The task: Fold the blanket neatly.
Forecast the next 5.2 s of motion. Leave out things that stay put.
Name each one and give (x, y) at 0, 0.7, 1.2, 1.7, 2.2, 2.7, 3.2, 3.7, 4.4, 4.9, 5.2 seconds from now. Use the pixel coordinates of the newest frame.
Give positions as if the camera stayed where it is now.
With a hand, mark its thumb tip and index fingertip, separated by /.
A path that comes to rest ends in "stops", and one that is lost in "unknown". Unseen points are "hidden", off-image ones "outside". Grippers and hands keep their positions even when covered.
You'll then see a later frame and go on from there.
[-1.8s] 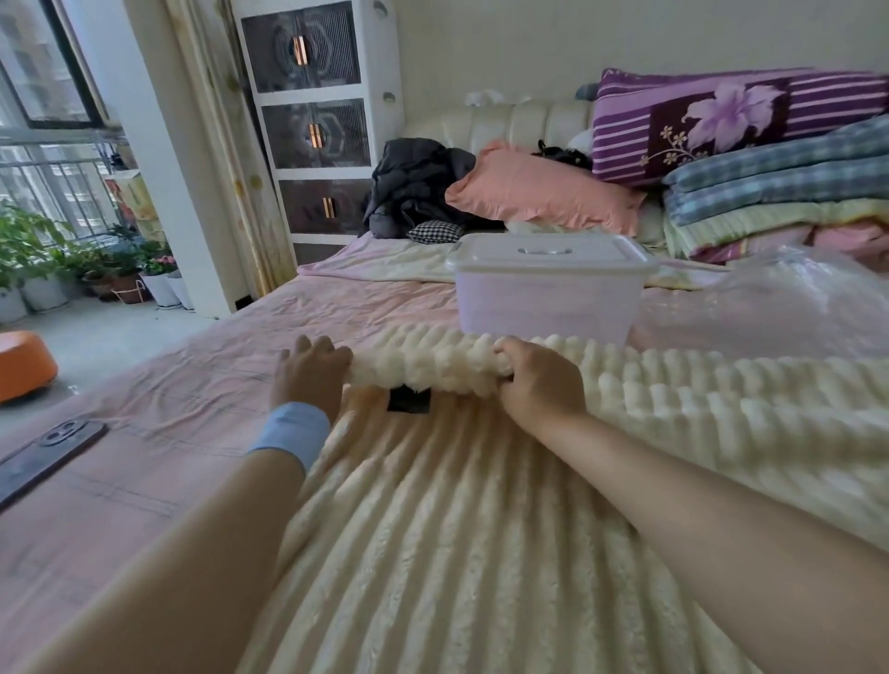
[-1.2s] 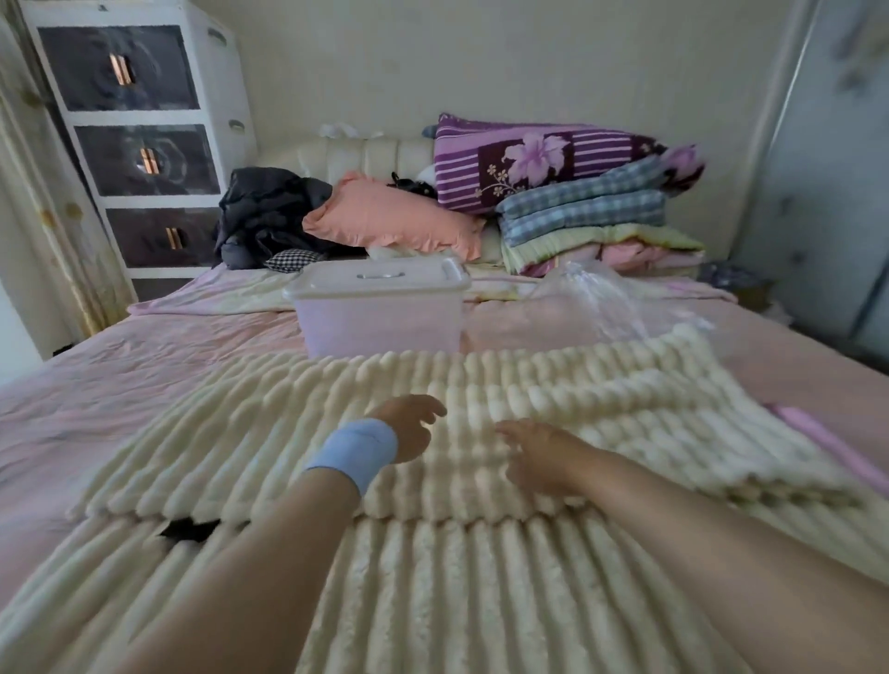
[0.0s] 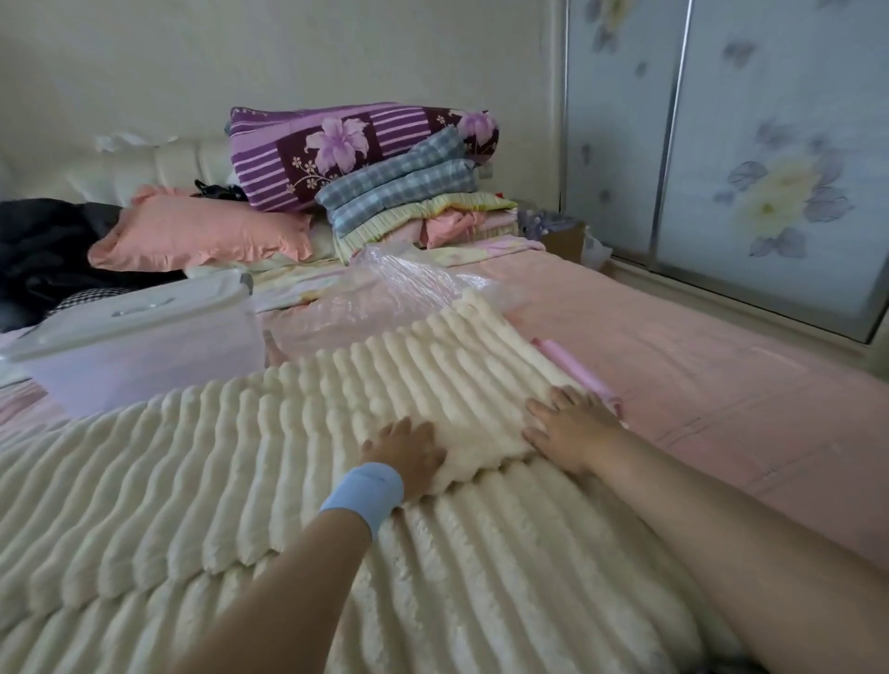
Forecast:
cream ribbed plush blanket: (285, 507) (216, 659) outside (186, 580) (275, 428) (263, 435) (217, 450) (203, 526) (279, 511) (245, 520) (253, 529)
left hand: (440, 446)/(431, 422) (510, 596)/(503, 556) outside/(488, 595) (261, 590)/(261, 540) (271, 337)/(266, 345) (356, 379)/(338, 349) (333, 479)/(342, 415) (307, 575)/(336, 524) (436, 488)/(432, 460) (339, 579)/(372, 484) (415, 569)/(438, 490)
right hand: (525, 427)/(529, 398) outside/(542, 572) (629, 575)/(580, 534) (576, 425)/(559, 407) (499, 283)/(506, 273) (443, 359)/(454, 323) (423, 438)/(405, 395) (454, 448)/(453, 457) (614, 451)/(609, 420) (520, 467)/(484, 444) (578, 501)/(553, 445)

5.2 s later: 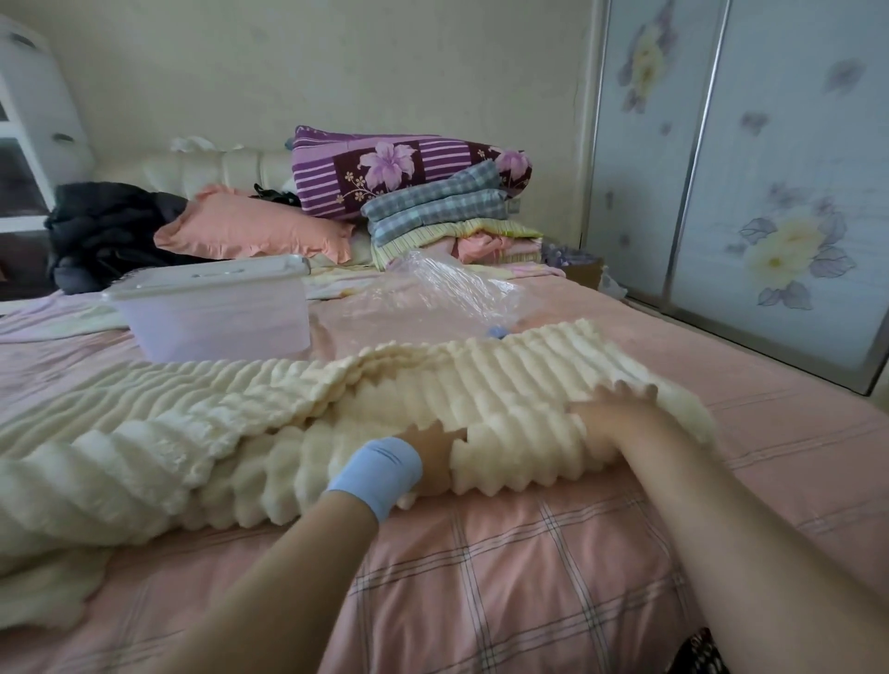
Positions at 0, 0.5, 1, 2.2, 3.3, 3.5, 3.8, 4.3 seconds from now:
cream ribbed plush blanket: (320, 434) (324, 435) (305, 436) (318, 413) (236, 436) (254, 447) (237, 467) (232, 467)
left hand: (450, 479)/(471, 426) (274, 435)/(270, 406) (93, 446)/(78, 400) (126, 420)/(101, 400) outside (30, 443)/(39, 442) (71, 443)/(35, 406) (204, 378)/(207, 354)
right hand: (588, 444)/(570, 405) (335, 420)/(312, 380) (219, 372)/(214, 367) (230, 392)/(242, 370) (6, 498)/(40, 496) (145, 408)/(145, 399) (162, 431)/(180, 399) (231, 384)/(230, 380)

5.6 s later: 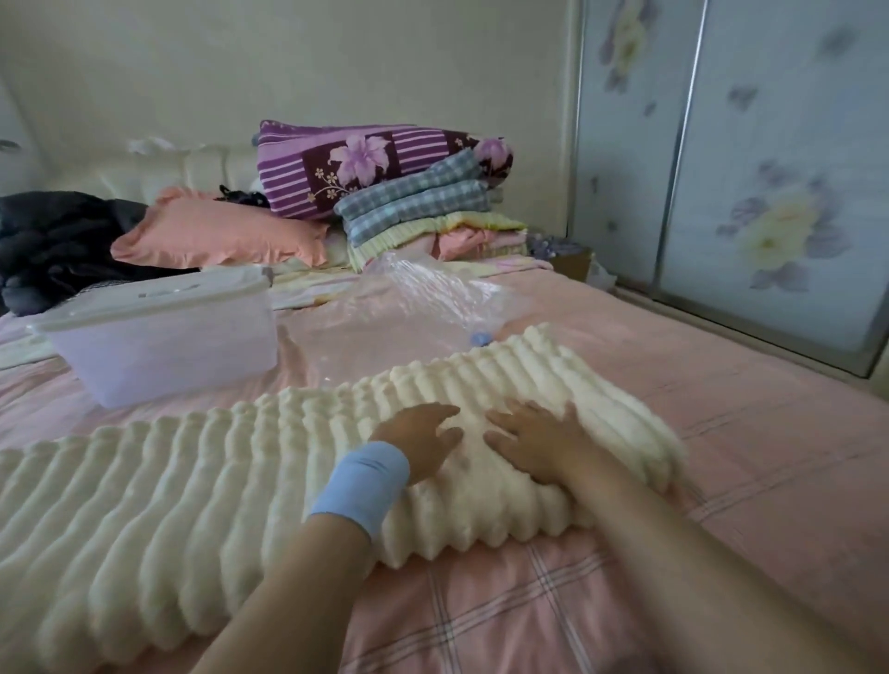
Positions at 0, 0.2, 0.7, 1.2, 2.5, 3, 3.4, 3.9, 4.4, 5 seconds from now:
cream ribbed plush blanket: (285, 486) (314, 476) (355, 476) (274, 489) (259, 500) (253, 503) (244, 500) (246, 506) (190, 523) (166, 521)
left hand: (460, 431)/(456, 404) (473, 463)/(459, 436) (571, 455)/(550, 417) (463, 345)/(470, 325) (430, 461)/(413, 397) (432, 438)/(407, 422) (415, 436)/(402, 422) (426, 436)/(422, 414) (299, 392)/(307, 389) (350, 464)/(330, 426)
right hand: (485, 431)/(486, 409) (517, 414)/(508, 412) (623, 425)/(642, 442) (471, 482)/(466, 454) (398, 333)/(413, 347) (396, 384)/(389, 344) (423, 420)/(430, 387) (466, 414)/(483, 391) (323, 455)/(339, 424) (336, 396)/(330, 346)

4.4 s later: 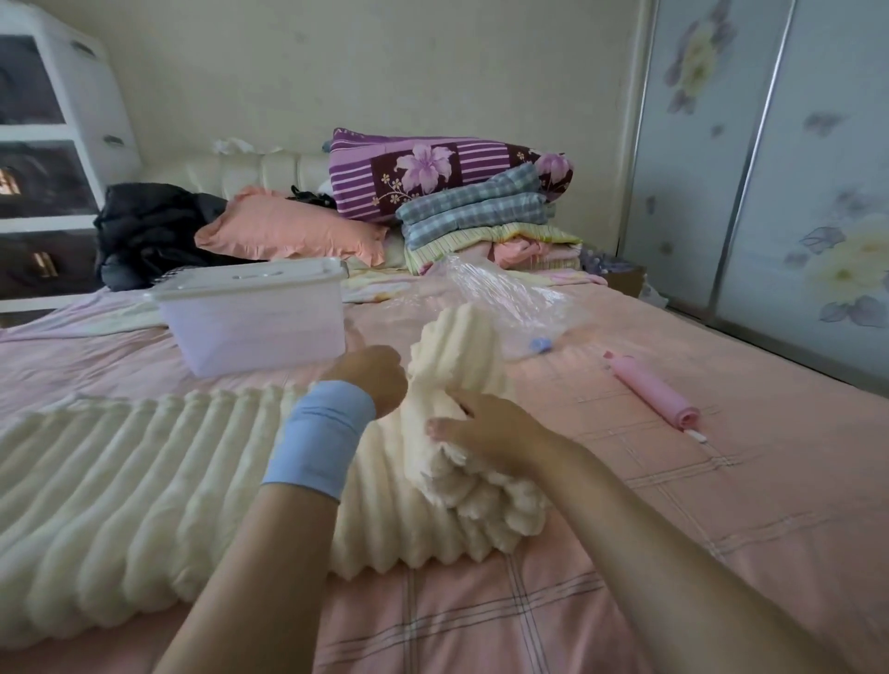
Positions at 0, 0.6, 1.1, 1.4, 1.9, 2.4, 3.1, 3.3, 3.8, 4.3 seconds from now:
cream ribbed plush blanket: (299, 472) (272, 470) (267, 480) (267, 479) (307, 475) (353, 460) (364, 460) (343, 465) (317, 465) (295, 467)
left hand: (393, 367)/(395, 368) (440, 436)/(414, 404) (401, 426)/(408, 404) (398, 439)/(394, 420) (458, 398)/(448, 397) (465, 352)/(447, 330) (455, 377)/(440, 387) (470, 386)/(460, 366) (401, 414)/(399, 409) (409, 396)/(404, 363)
right hand: (423, 423)/(428, 400) (421, 376)/(415, 331) (388, 391)/(388, 371) (414, 391)/(417, 366) (488, 390)/(496, 373) (508, 396)/(514, 387) (483, 388)/(487, 352) (470, 383)/(461, 356) (420, 408)/(418, 357) (424, 387)/(412, 356)

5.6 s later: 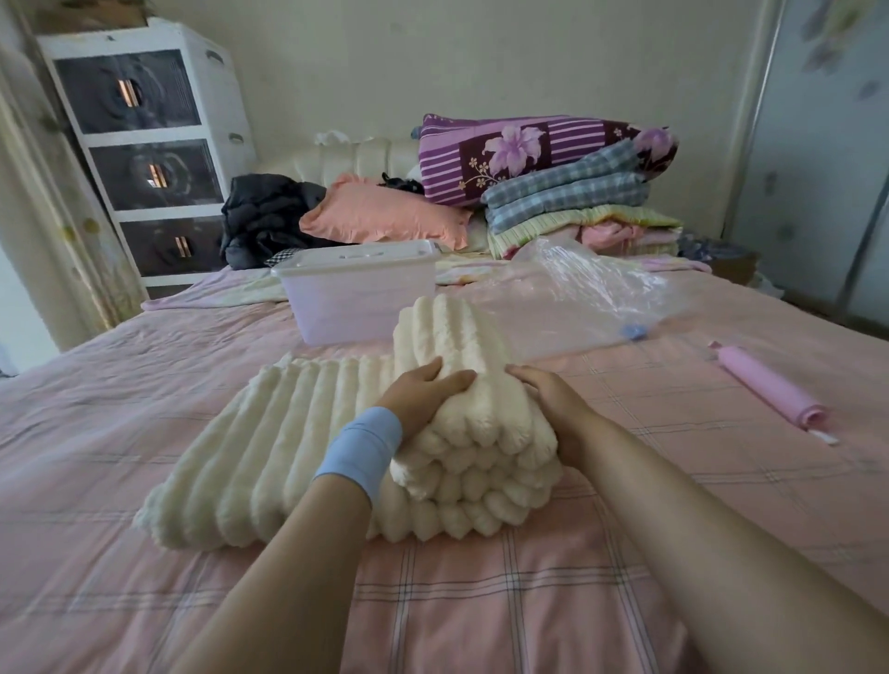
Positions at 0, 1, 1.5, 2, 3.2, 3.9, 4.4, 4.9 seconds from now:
cream ribbed plush blanket: (403, 438) (448, 433) (411, 430) (407, 415) (428, 425) (432, 434) (449, 453) (487, 426)
left hand: (478, 368)/(444, 356) (501, 361)/(498, 341) (431, 354)/(424, 343) (401, 362)/(392, 341) (418, 402)/(407, 367) (384, 387)/(387, 364) (409, 415)/(371, 391) (438, 383)/(378, 350)
right hand: (506, 369)/(481, 384) (518, 369)/(504, 342) (425, 386)/(393, 367) (442, 372)/(427, 373) (437, 410)/(440, 367) (411, 456)/(475, 422) (417, 404)/(410, 376) (478, 391)/(482, 341)

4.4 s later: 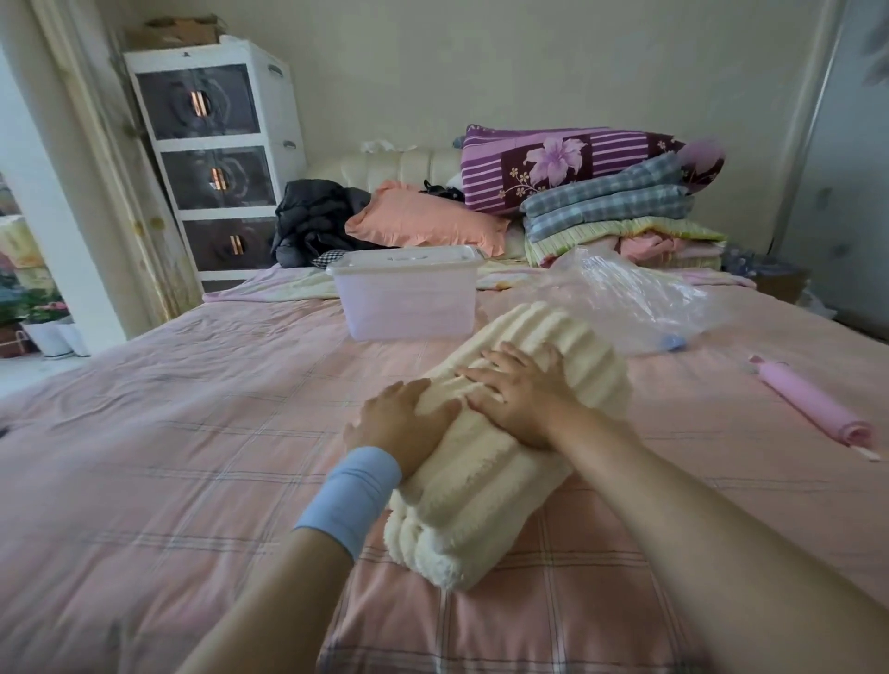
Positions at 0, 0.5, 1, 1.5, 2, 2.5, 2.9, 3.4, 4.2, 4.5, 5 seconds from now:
cream ribbed plush blanket: (493, 438) (529, 416) (523, 410) (551, 443) (561, 473) (722, 508) (769, 530) (698, 461) (667, 436) (732, 429) (819, 423)
left hand: (461, 399)/(424, 379) (488, 373)/(431, 342) (453, 344)/(440, 365) (498, 362)/(476, 397) (507, 406)/(475, 440) (802, 370)/(728, 357) (702, 441)/(694, 416) (610, 386)/(541, 337) (597, 376)/(570, 366) (702, 375)/(680, 346) (826, 376)/(795, 326)
right hand: (467, 392)/(458, 367) (524, 382)/(526, 339) (511, 393)/(512, 339) (567, 354)/(549, 324) (537, 418)/(548, 363) (799, 392)/(780, 377) outside (827, 422)/(859, 339) (688, 424)/(660, 409) (769, 406)/(802, 326) outside/(870, 338)

